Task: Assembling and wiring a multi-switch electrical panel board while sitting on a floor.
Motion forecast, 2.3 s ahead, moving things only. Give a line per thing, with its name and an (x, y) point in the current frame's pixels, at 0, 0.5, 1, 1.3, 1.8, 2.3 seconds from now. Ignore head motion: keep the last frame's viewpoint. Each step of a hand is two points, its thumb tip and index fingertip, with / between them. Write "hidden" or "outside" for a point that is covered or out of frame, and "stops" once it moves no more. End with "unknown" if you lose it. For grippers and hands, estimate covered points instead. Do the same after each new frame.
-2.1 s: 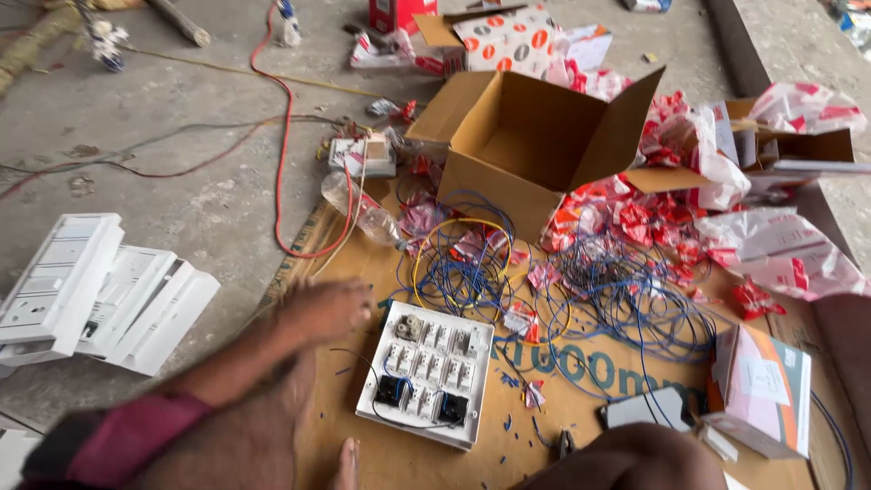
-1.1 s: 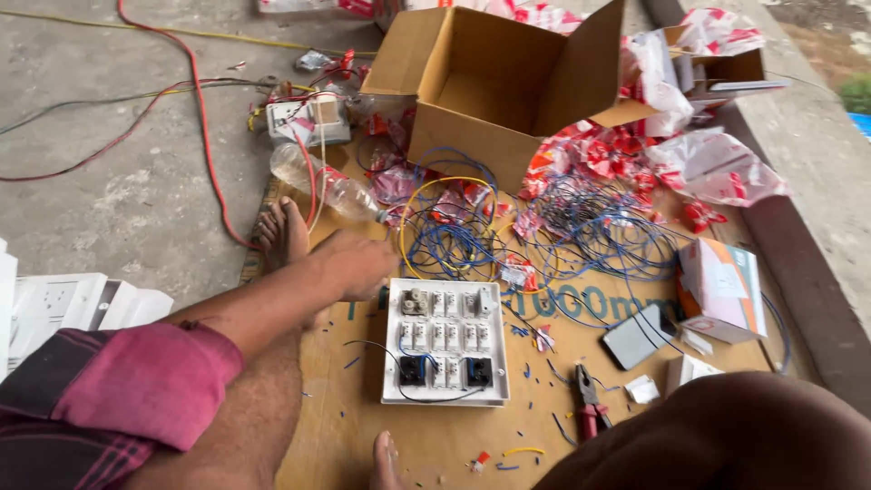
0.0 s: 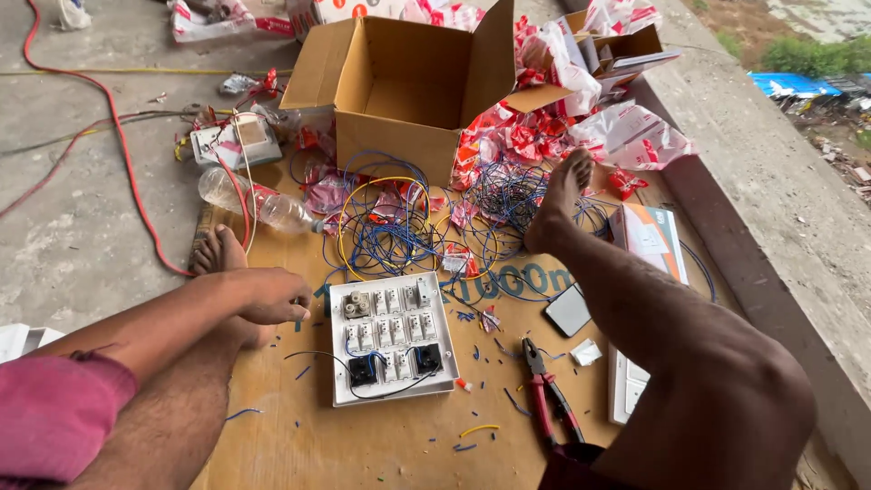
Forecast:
long blue wire: hidden hidden (476, 210) (412, 231) (387, 220) (384, 226)
left hand: (304, 317)/(298, 313) (333, 330)/(329, 325) (389, 277)/(386, 276) (405, 267)/(424, 293) (353, 238)/(368, 229) (344, 234)/(353, 226)
right hand: (642, 212)/(602, 178) (484, 276)/(493, 269) (450, 236)/(450, 245) (439, 176)/(430, 182) (411, 251)/(403, 219) (417, 235)/(395, 217)

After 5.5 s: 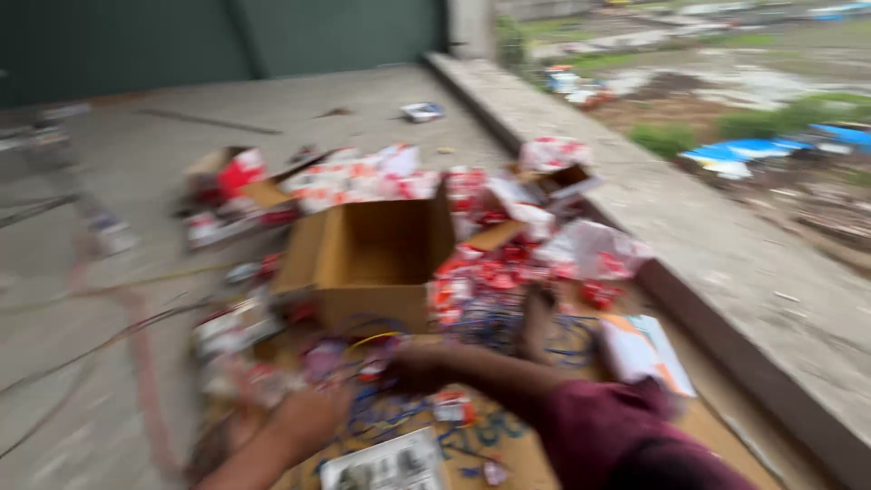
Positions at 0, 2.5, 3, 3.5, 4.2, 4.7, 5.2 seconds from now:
long blue wire: hidden hidden hidden hidden (373, 327) (408, 377) (364, 460)

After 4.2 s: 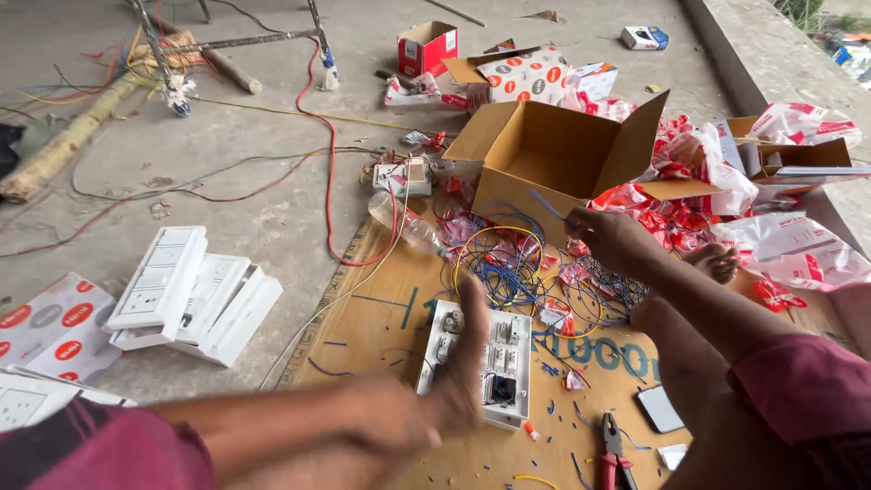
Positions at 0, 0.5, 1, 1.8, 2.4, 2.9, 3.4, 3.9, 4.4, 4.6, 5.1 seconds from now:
red-handled pliers: (612, 456) (612, 456) (612, 456) (612, 456) (632, 440) (599, 406) (584, 417) (586, 406) (582, 404) (614, 367) (551, 353)
long blue wire: (550, 206) (557, 264) (503, 301) (534, 277) (501, 292) (509, 280) (502, 279) (503, 279) (506, 285) (504, 283) (488, 281)
right hand: (579, 230)/(572, 222) (587, 268)/(580, 264) (525, 316)/(521, 312) (644, 396)/(660, 383) outside/(663, 474) (615, 456)/(619, 443) (596, 472)/(608, 442) (605, 462)/(610, 436) (606, 452)/(610, 438) (635, 430)/(632, 407) (544, 415)/(551, 393)

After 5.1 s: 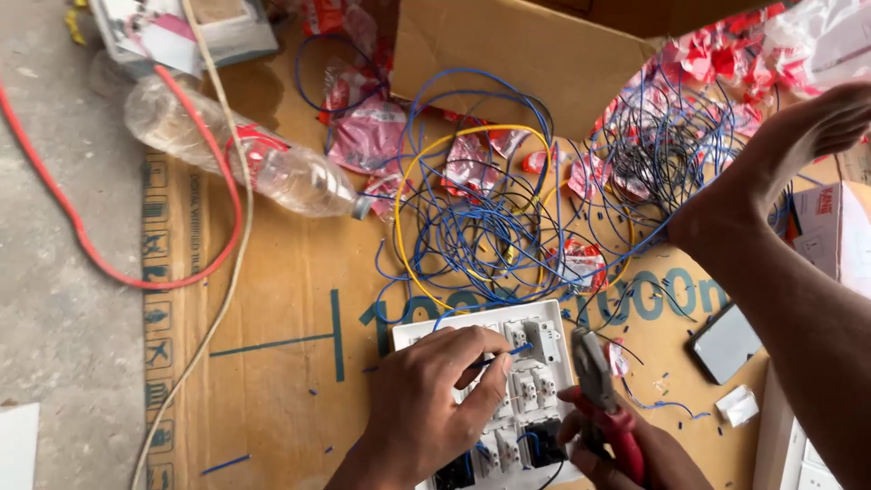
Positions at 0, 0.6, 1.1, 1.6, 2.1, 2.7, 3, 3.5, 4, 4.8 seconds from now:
red-handled pliers: (607, 408) (583, 429) (571, 424) (567, 430) (578, 431) (575, 454) (636, 447) (595, 469) (599, 465) (578, 454)
long blue wire: (463, 306) (472, 289) (481, 289) (484, 290) (485, 290) (486, 300) (518, 305) (494, 323) (521, 303) (516, 309)
left hand: (506, 362)/(501, 351) (526, 381)/(521, 373) (535, 404)/(532, 390) (535, 407)/(536, 386) (534, 409)/(537, 389) (546, 408)/(541, 404) (547, 464)/(540, 454) (554, 441)/(543, 446) (575, 434)/(555, 427) (603, 466)/(560, 434)
right hand: (581, 457)/(572, 399) (559, 458)/(544, 425) (549, 479)/(551, 405) (554, 473)/(549, 413) (560, 450)/(563, 429) (570, 485)/(562, 440) (594, 452)/(608, 418) outside/(570, 453) outside/(580, 440) (566, 476)/(561, 422)

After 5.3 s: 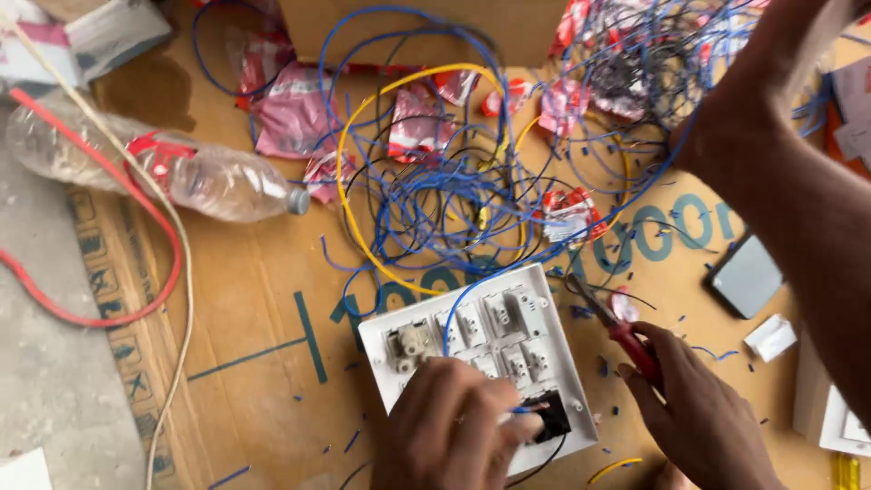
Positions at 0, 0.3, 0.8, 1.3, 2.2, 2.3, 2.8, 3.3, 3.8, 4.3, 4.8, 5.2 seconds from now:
red-handled pliers: (621, 333) (608, 366) (608, 366) (608, 366) (608, 366) (608, 366) (585, 344) (598, 398) (539, 412) (521, 433) (509, 434) (501, 421)
long blue wire: (465, 290) (472, 303) (627, 435) (549, 390) (618, 400) (593, 352) (493, 365) (509, 361) (521, 393) (530, 376) (523, 364) (526, 381)
left hand: (540, 413)/(493, 399) (534, 441)/(543, 412) outside outside outside outside/(303, 457) (383, 392)/(381, 369) (403, 384)/(397, 382) (483, 459)/(473, 467) (491, 453)/(483, 459) (484, 462)/(482, 456) (470, 468)/(464, 465)
right hand: (635, 357)/(648, 319) (604, 393)/(596, 333) outside outside outside (547, 455)/(556, 408) (581, 396)/(617, 341) (647, 456)/(583, 419) outside/(539, 409) outside/(526, 413) outside/(524, 440) outside/(518, 419)

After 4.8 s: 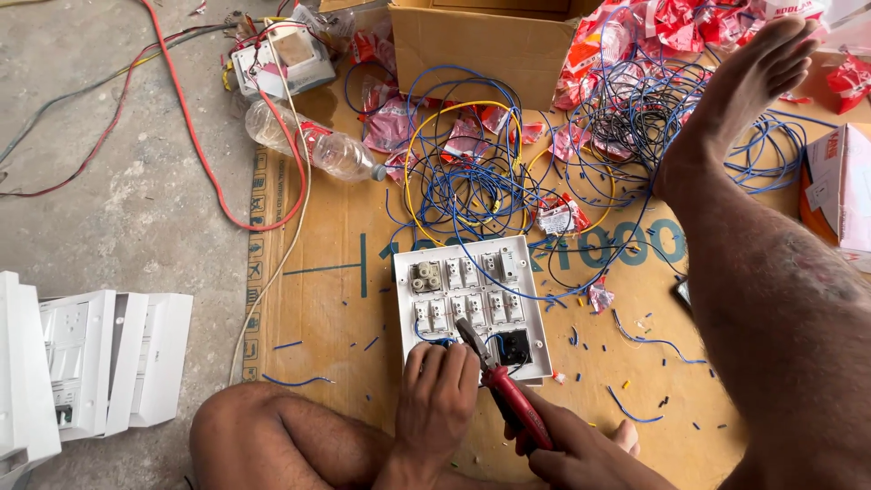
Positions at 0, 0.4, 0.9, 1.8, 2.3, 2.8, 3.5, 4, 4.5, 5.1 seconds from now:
red-handled pliers: (498, 378) (492, 364) (486, 365) (499, 355) (629, 290) (614, 357) (624, 338) stops
long blue wire: (501, 284) (497, 284) (495, 285) (507, 290) (511, 286) (516, 284) (505, 258) (505, 258) (505, 258) hidden
yellow screwdriver: hidden hidden hidden hidden hidden hidden hidden hidden (668, 412) (411, 256)
left hand: (468, 364)/(467, 358) (453, 347)/(451, 354) (448, 350)/(451, 360) (482, 343)/(445, 364) (461, 331)/(421, 360) (428, 352)/(432, 329) (373, 401)/(383, 382) (475, 337)/(476, 334) (363, 315)/(355, 324) (407, 293)/(409, 257)
right hand: (540, 463)/(509, 387) (539, 433)/(504, 357) (528, 419)/(500, 352) (505, 377)/(503, 343) (599, 315)/(594, 315) (622, 400)/(639, 357) (689, 433)/(707, 423) (792, 485)/(805, 482) (635, 425)/(629, 382) (415, 265)/(413, 237)

